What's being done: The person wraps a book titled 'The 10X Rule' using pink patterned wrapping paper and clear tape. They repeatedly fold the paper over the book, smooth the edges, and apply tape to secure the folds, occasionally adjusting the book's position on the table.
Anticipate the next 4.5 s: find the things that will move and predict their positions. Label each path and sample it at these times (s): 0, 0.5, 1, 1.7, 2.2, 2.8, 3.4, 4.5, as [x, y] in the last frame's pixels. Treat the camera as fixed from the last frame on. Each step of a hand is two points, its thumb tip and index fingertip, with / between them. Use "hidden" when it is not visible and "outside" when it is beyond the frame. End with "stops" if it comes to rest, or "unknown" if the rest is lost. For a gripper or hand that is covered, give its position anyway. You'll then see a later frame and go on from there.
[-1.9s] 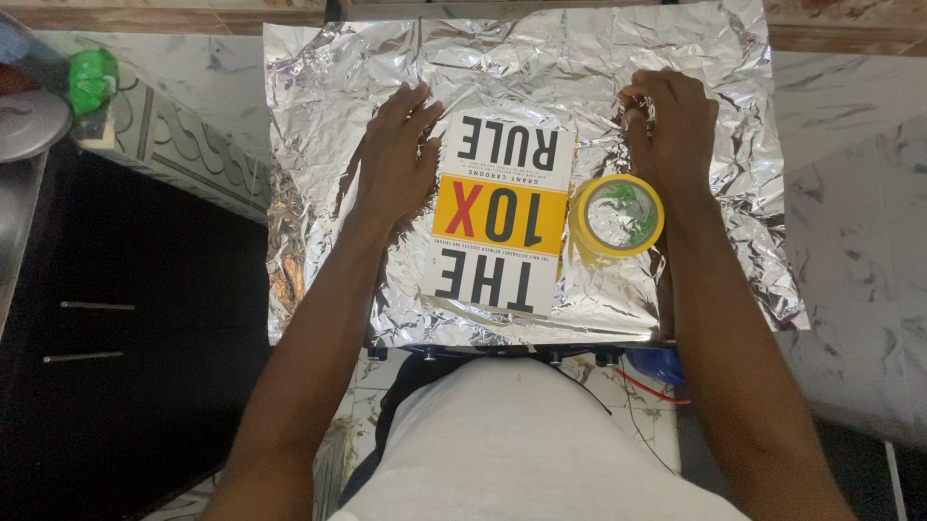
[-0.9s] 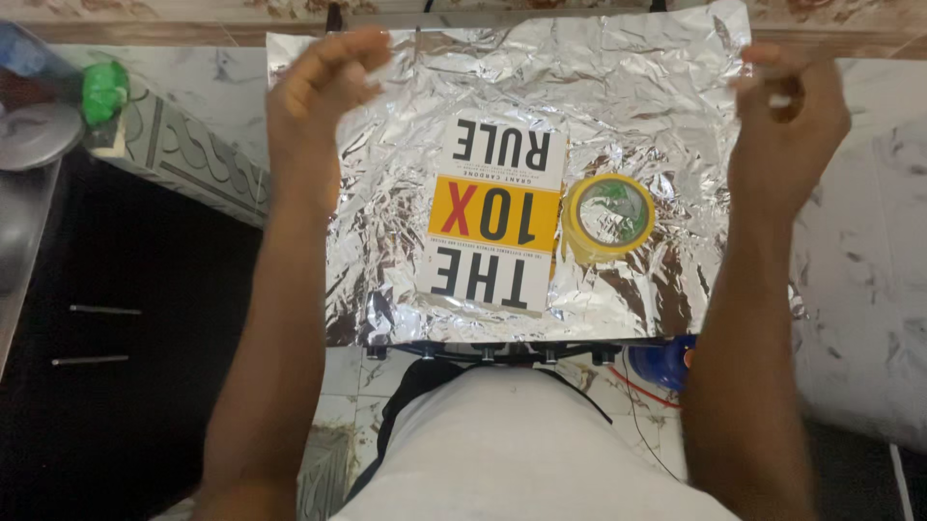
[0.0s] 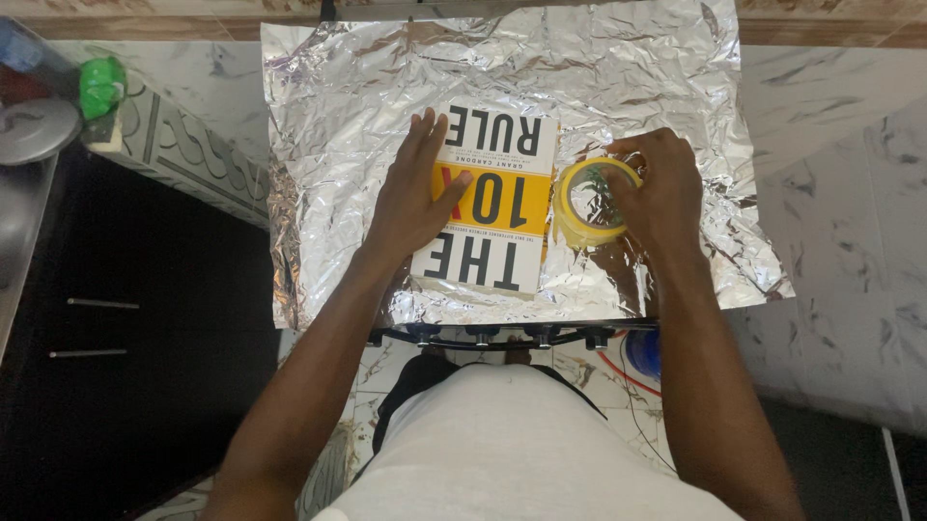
yellowish tape roll: [598, 200] [603, 198] [517, 136] [488, 134] [478, 155] [363, 221] [417, 240] [422, 213]
pink floral wrapping paper with silver back: [519, 165] [519, 165] [519, 165] [519, 165] [519, 165] [519, 165] [550, 201] [554, 193]
left hand: [466, 179]/[443, 119] [465, 177]/[441, 115] [499, 121]/[496, 90] [454, 147]/[455, 87] [470, 142]/[461, 105] [386, 200]/[402, 167] [466, 212]/[485, 188] [468, 187]/[479, 151]
right hand: [608, 175]/[616, 153] [613, 177]/[614, 154] [555, 119]/[565, 92] [498, 182]/[513, 147] [503, 186]/[503, 141] [520, 275]/[551, 209] [735, 263]/[745, 271] [671, 102]/[733, 66]

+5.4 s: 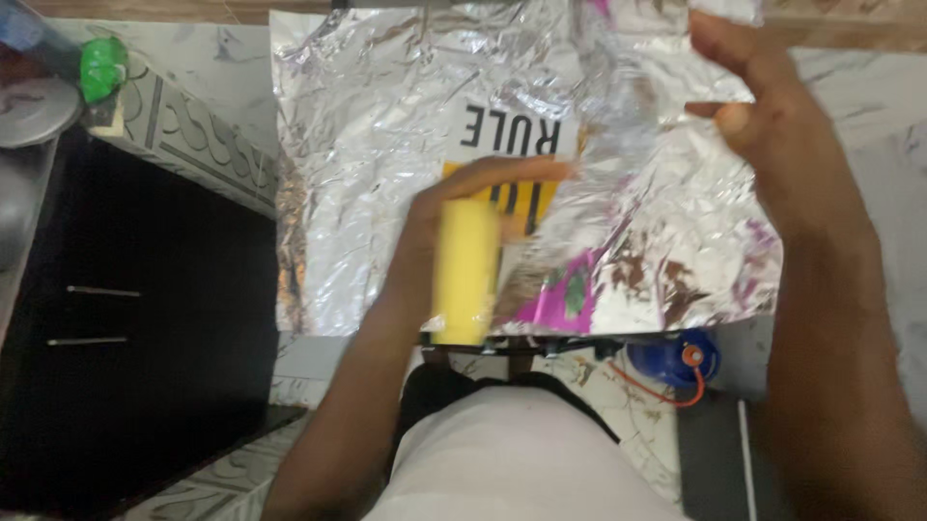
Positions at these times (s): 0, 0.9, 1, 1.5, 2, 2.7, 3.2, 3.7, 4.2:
yellowish tape roll: [466, 271] [394, 293] [391, 280] [407, 220] [391, 210] [398, 198] [413, 186] [418, 152] [414, 151]
pink floral wrapping paper with silver back: [594, 188] [496, 176] [495, 174] [505, 159] [504, 143] [561, 144] [579, 150] [564, 151] [581, 159]
left hand: [517, 235]/[537, 187] [396, 270]/[401, 244] [388, 267]/[386, 237] [430, 224]/[398, 212] [400, 208]/[377, 179] [408, 180]/[418, 174] [421, 176]/[416, 163] [422, 139]/[414, 110] [421, 140]/[422, 134]
right hand: [711, 122]/[703, 34] [539, 36]/[558, 14] [534, 37]/[546, 28] [512, 103]/[536, 35] [530, 68]/[542, 18] [643, 179]/[687, 164] [688, 190]/[760, 141] [667, 213]/[711, 183] [722, 282]/[720, 241]

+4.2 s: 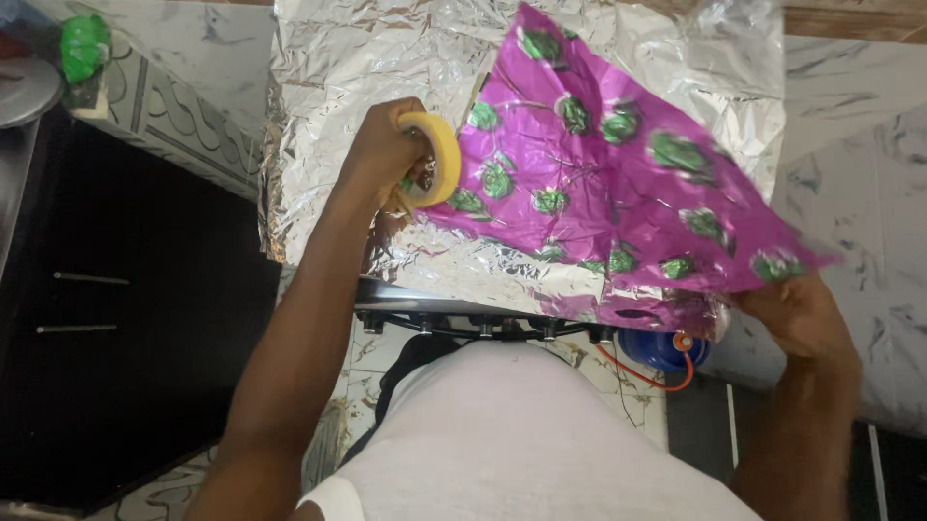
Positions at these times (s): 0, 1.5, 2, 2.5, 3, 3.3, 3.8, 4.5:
The 10X Rule book: hidden [542, 155] [535, 141] [534, 144] [523, 139] [520, 151] [510, 170] [510, 170]
yellowish tape roll: [427, 159] [358, 197] [327, 179] [306, 175] stops
pink floral wrapping paper with silver back: [601, 174] [541, 252] [541, 252] [541, 252] [541, 252] [541, 252] [541, 252] [581, 291]
left hand: [431, 141]/[432, 135] [387, 186]/[400, 162] [352, 171]/[366, 139] [421, 190]/[407, 112] [422, 194]/[414, 112] [418, 197]/[413, 113] [386, 289]/[426, 236] [407, 235]/[406, 222]
right hand: [733, 296]/[733, 254] [568, 131]/[567, 89] [556, 101]/[546, 69] [541, 125]/[526, 74] [530, 112]/[512, 90] [526, 129]/[514, 96] [728, 210]/[677, 155] [766, 230]/[815, 174]

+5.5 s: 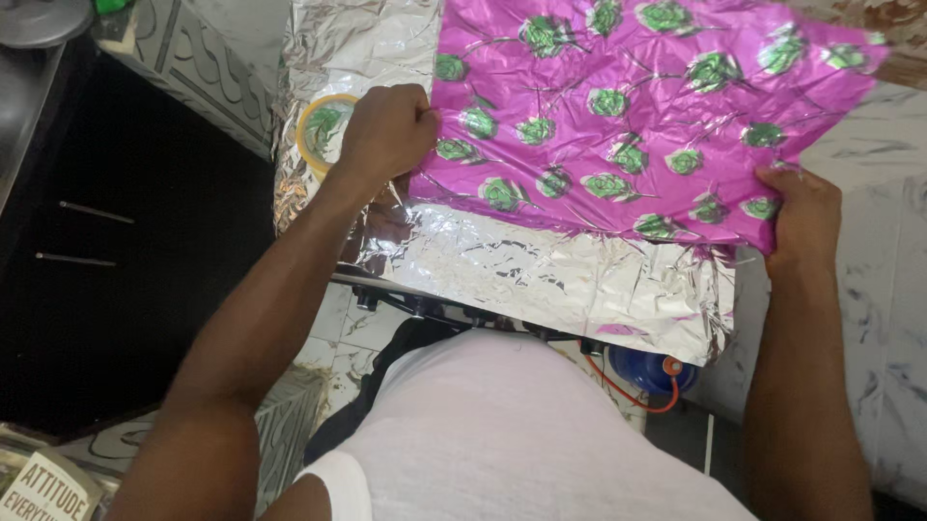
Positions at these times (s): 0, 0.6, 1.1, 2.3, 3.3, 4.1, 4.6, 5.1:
The 10X Rule book: [528, 152] [528, 152] [528, 152] [528, 152] [528, 152] [528, 152] [501, 139] [551, 63]
pink floral wrapping paper with silver back: [616, 127] [602, 130] [593, 130] [627, 110] [625, 136] [633, 234] [561, 260] [551, 253]
left hand: [434, 115]/[424, 119] [539, 215]/[560, 147] [537, 201]/[549, 144] [530, 149]/[522, 84] [463, 64]/outside [414, 280]/[427, 246] [408, 332]/[413, 302] [398, 287]/[419, 272]
right hand: [761, 170]/[759, 171] [758, 160]/[758, 152] [789, 151]/[829, 132] [542, 153]/[542, 91] [788, 117]/[828, 76] [714, 146]/[693, 96] [577, 151]/[578, 75] [632, 43]/outside

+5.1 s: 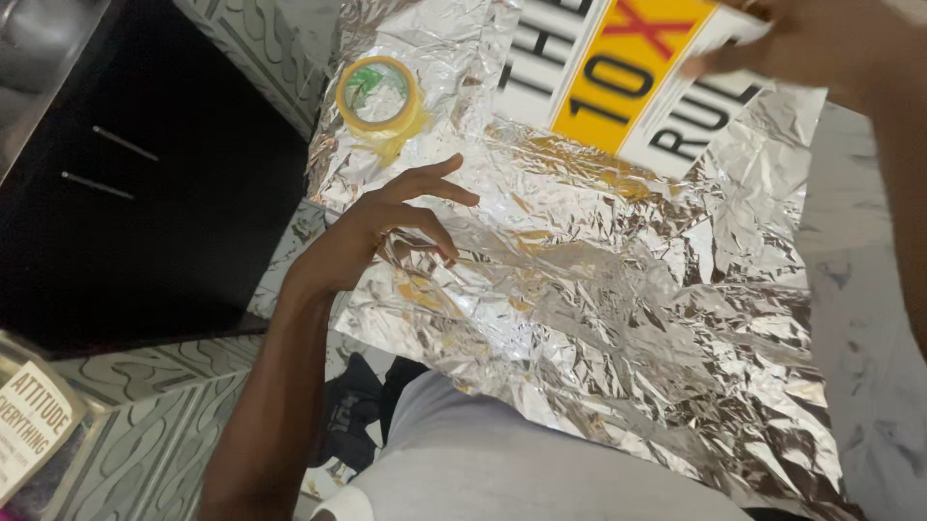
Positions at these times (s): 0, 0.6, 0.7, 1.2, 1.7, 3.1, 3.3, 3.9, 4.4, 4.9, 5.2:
The 10X Rule book: [626, 69] [606, 139] [604, 137] [593, 153] [590, 181] [600, 165] [601, 147] [625, 139] [606, 178] [564, 216] [564, 219]
pink floral wrapping paper with silver back: [594, 253] [638, 272] stops
left hand: [427, 271]/[451, 259] [481, 148]/[475, 69] [499, 147]/[490, 61] [490, 184]/[474, 51] [469, 240]/[513, 198] [510, 170]/[495, 162] [516, 144]/[493, 137] [498, 135]/[496, 120] [473, 164]/[466, 148] [428, 194]/[436, 166] [369, 302]/[421, 244]
right hand: [685, 70]/[700, 3] [661, 129]/[666, 90] [654, 134]/[669, 84] [652, 201]/[650, 177] [696, 212]/[695, 170] [681, 146]/[681, 135] [730, 159]/[729, 136] [715, 244]/[725, 223] [647, 275]/[665, 254] [641, 313]/[660, 291] [731, 488]/[674, 367]

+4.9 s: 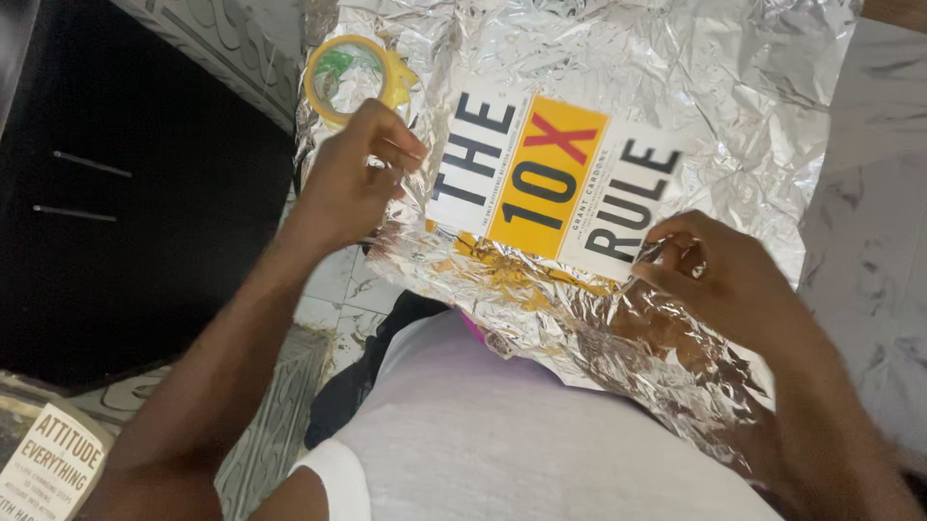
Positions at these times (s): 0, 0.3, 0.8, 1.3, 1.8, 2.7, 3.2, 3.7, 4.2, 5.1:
pink floral wrapping paper with silver back: [616, 217] [616, 217] [609, 200] [608, 171] [619, 169] [612, 177] [598, 180] [605, 182] [607, 185] [596, 184]
left hand: [403, 176]/[407, 145] [353, 301]/[400, 234] [413, 177]/[388, 171] [428, 128]/[412, 128] [542, 184]/[558, 147] [554, 160]/[557, 108] [517, 161]/[509, 91] [554, 157]/[557, 106] [550, 163]/[544, 112] [496, 114]/[488, 101]
right hand: [642, 275]/[661, 248] [747, 449]/[680, 331] [785, 218]/[776, 212] [729, 147]/[741, 128] [564, 216]/[573, 160] [558, 171]/[565, 111] [605, 183]/[622, 121] [568, 162]/[581, 108] [562, 162]/[584, 121] [637, 133]/[643, 124]

